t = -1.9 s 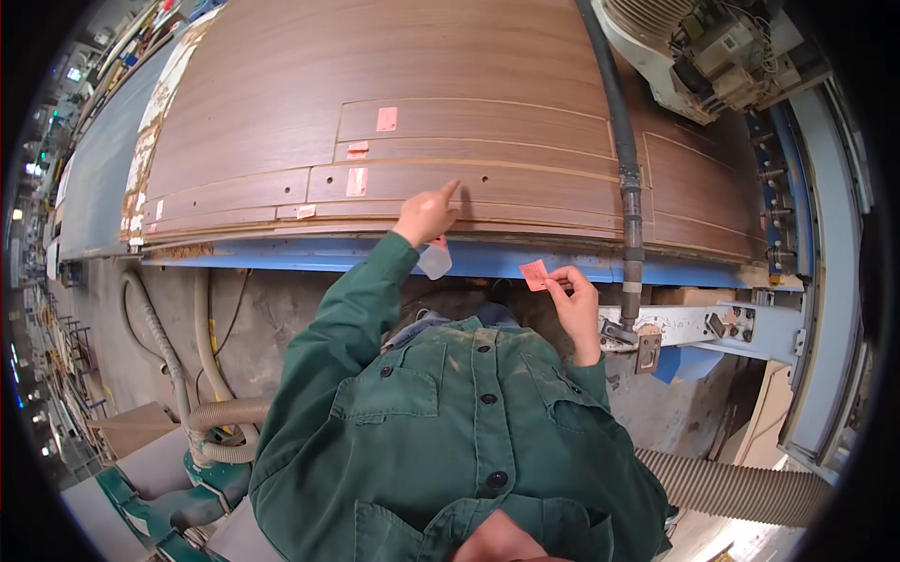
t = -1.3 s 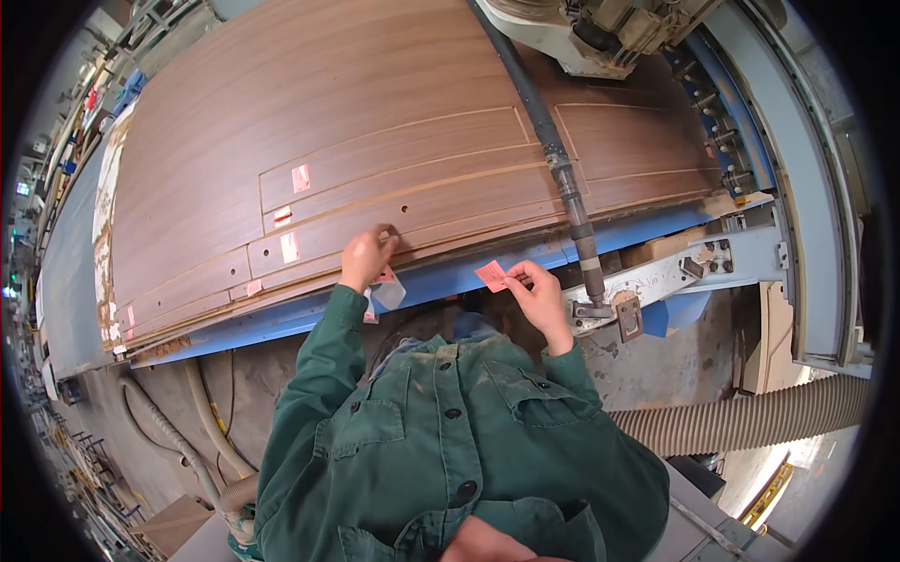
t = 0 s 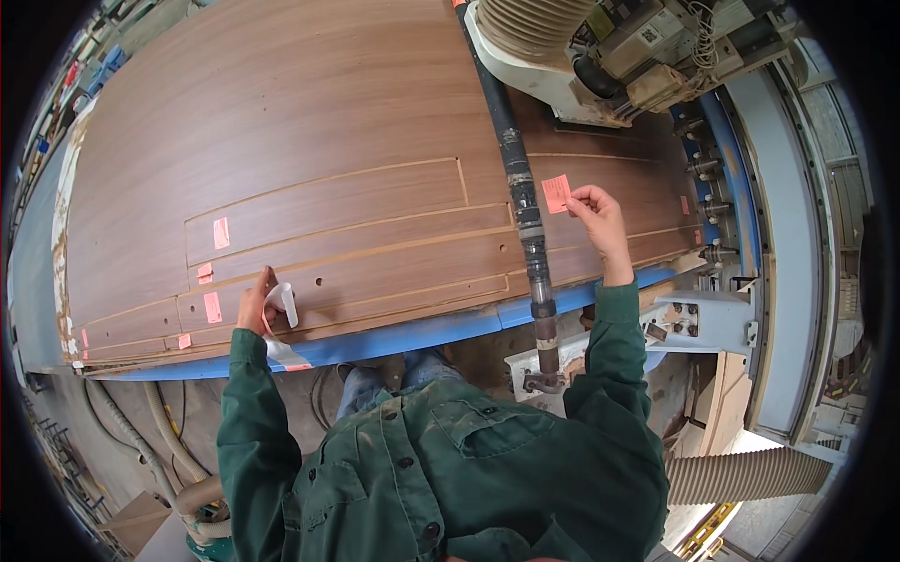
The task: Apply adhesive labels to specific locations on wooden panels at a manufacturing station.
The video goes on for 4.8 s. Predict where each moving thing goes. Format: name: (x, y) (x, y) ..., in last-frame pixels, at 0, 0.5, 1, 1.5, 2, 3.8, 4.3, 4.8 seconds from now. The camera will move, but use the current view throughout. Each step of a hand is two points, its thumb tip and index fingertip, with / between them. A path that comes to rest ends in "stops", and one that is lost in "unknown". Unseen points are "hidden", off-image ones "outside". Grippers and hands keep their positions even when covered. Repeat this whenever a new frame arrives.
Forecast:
pink adhesive label: (557, 194) (544, 157) (529, 143) (498, 110) (483, 87) (544, 83) stops
white backing strip with a few pink labels: (284, 315) (286, 324) (288, 328) (290, 329) (288, 332) (282, 336) stops
left hand: (263, 267)/(283, 293) (255, 273)/(278, 303) (257, 270)/(278, 307) (257, 272)/(281, 310) (256, 276)/(281, 314) (255, 281)/(279, 318) stops
right hand: (569, 200)/(568, 198) (567, 163)/(567, 161) (556, 146)/(558, 145) (526, 112)/(527, 112) (507, 92)/(509, 93) (557, 89)/(562, 96) (553, 84)/(558, 89) (552, 90)/(555, 97)

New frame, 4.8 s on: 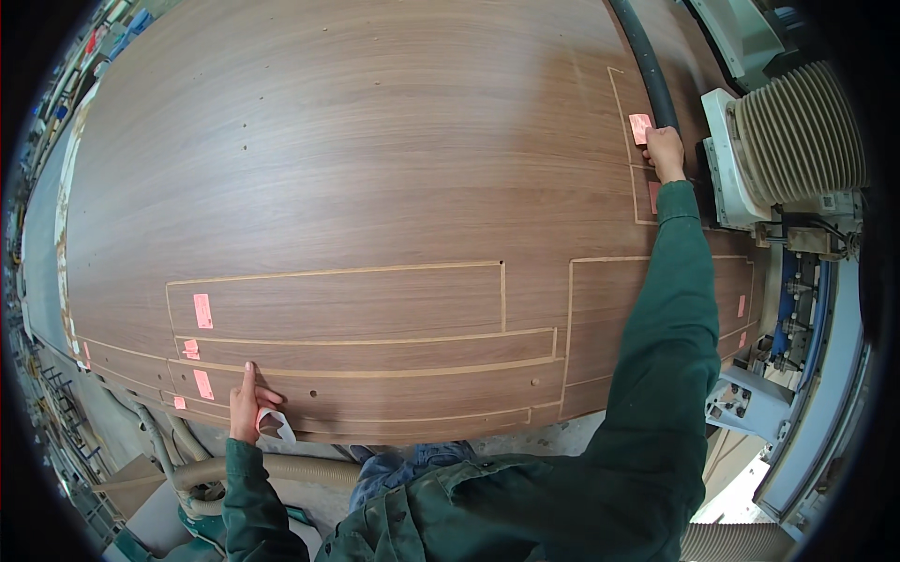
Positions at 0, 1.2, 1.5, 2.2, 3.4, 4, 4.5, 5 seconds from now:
white backing strip with a few pink labels: (277, 427) (268, 434) (270, 435) (293, 485) (160, 494) (128, 456) (113, 448) (91, 434)
left hand: (246, 361)/(273, 400) (239, 367)/(266, 406) (243, 367)/(271, 405) (240, 446)/(271, 449) (144, 481)/(151, 479) (115, 436)/(124, 439) (103, 434)/(107, 434) (102, 453)/(103, 450)
right hand: (646, 130)/(648, 139) (671, 46)/(682, 18) (646, 75)/(669, 58) (359, 291)/(347, 244) (117, 372)/(114, 373) (121, 379)/(110, 370) (109, 440)/(107, 434) (74, 404)/(74, 403)

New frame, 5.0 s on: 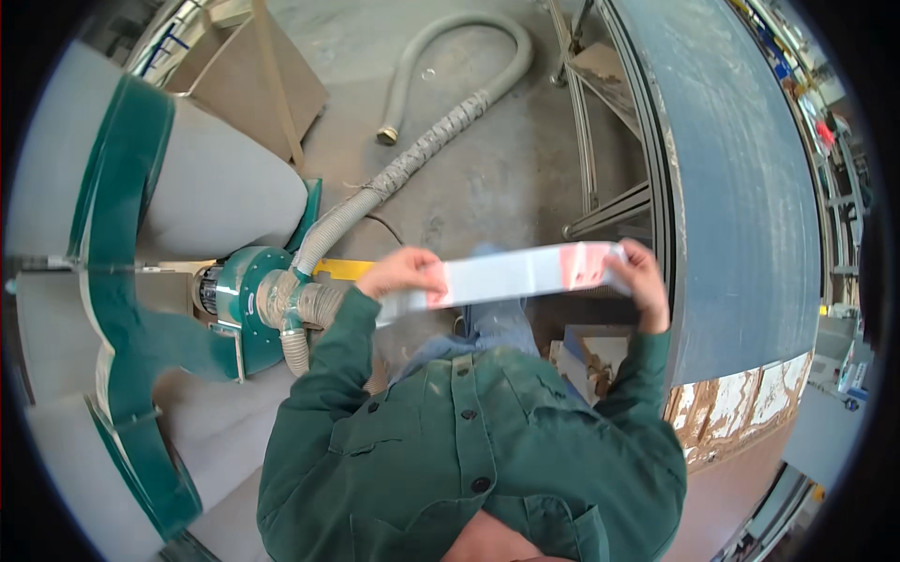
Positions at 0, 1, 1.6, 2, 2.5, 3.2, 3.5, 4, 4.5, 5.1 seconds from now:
white backing strip with a few pink labels: (506, 274) outside outside outside outside outside outside outside outside outside
left hand: (442, 293)/(444, 282) outside outside outside outside outside outside outside outside (736, 2)/(737, 7)
right hand: (608, 259)/(611, 263) outside outside outside outside outside outside outside outside outside

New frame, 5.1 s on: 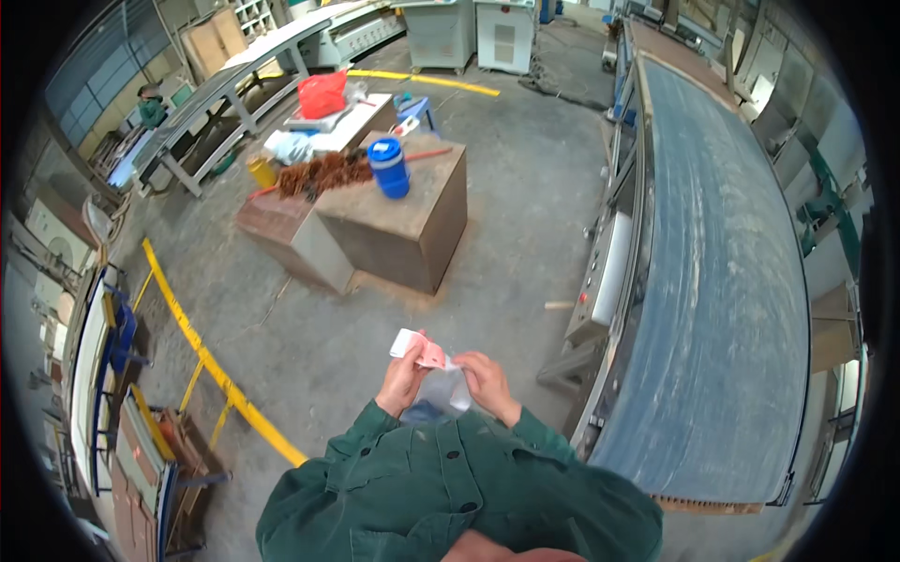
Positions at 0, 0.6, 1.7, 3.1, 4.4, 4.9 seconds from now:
white backing strip with a few pink labels: (433, 368) (564, 178) (516, 42) (480, 2) outside outside
long strip of pink labels: hidden hidden outside outside (435, 5) (408, 22)
left hand: (416, 343)/(423, 331) (533, 179)/(522, 176) (515, 53)/(517, 54) (472, 9)/(473, 12) (432, 2)/outside (408, 17)/(407, 20)
right hand: (466, 371)/(458, 365) (575, 194)/(575, 192) (527, 48)/(521, 44) (486, 5)/(484, 3) (434, 2)/(430, 7) (412, 19)/(407, 19)

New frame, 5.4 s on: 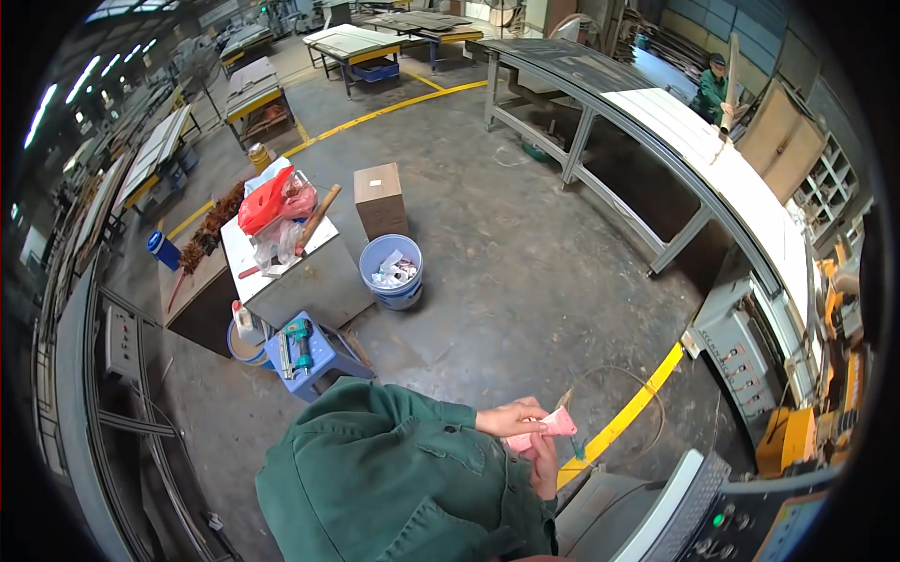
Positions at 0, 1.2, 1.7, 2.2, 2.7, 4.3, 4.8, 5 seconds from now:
long strip of pink labels: (543, 429) (608, 325) (611, 303) (602, 290) (598, 278) (601, 281) (587, 283) (589, 291)
left hand: (542, 427)/(550, 419) (600, 298)/(610, 300) (585, 262)/(595, 261) (562, 236)/(569, 237) (557, 224)/(562, 223) (573, 224)/(577, 222) (598, 251)/(600, 254) (591, 280)/(598, 275)
right hand: (535, 431)/(535, 416) (644, 355)/(646, 359) (666, 360)/(667, 363) (677, 373)/(678, 376) (681, 373)/(681, 378) (663, 346)/(666, 350) (597, 283)/(597, 283) (599, 287)/(598, 288)

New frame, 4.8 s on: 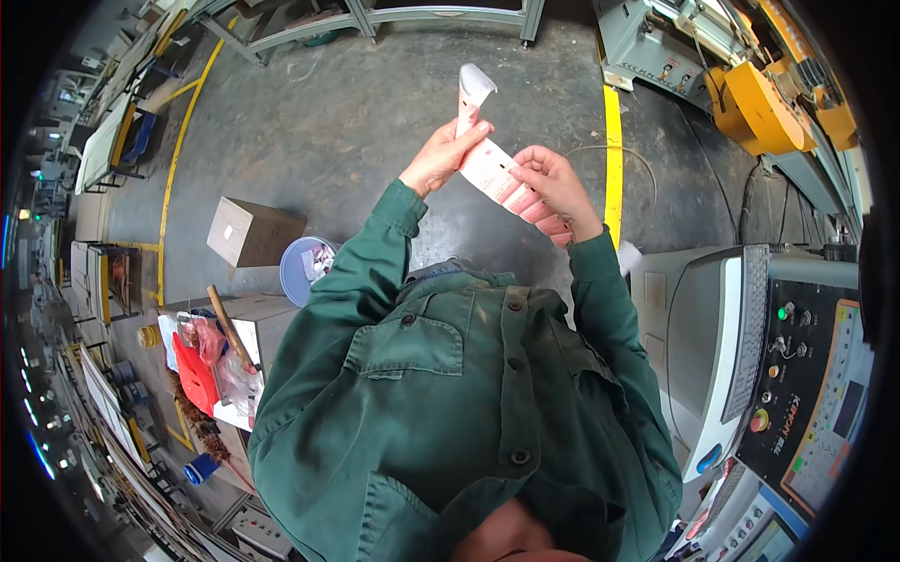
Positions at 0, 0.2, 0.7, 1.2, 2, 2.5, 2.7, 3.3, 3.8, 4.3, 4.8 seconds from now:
long strip of pink labels: (503, 180) (513, 187) (533, 200) (630, 273) (703, 306) (719, 260) (716, 260) (735, 277) (735, 277) (735, 277) hidden
short strip of pink labels: hidden hidden hidden hidden (693, 381) (679, 328) (681, 319) (685, 330) (575, 186) (403, 54) (306, 17)
left hand: (485, 130)/(488, 126) (506, 174)/(507, 155) (529, 184)/(528, 181) (634, 256)/(638, 251) (690, 289)/(685, 295) (706, 224)/(706, 228) (707, 227)/(707, 231) (724, 231)/(701, 217) (633, 250)/(635, 250) (332, 42)/(333, 43) (246, 49)/(247, 50)
right hand: (515, 168)/(514, 168) (519, 170)/(518, 169) (539, 184)/(540, 184) (637, 258)/(633, 258) (678, 329)/(687, 327) (710, 303)/(718, 299) (707, 302)/(713, 301) (718, 337)/(741, 327) (650, 224)/(661, 205) (466, 75)/(463, 70) outside

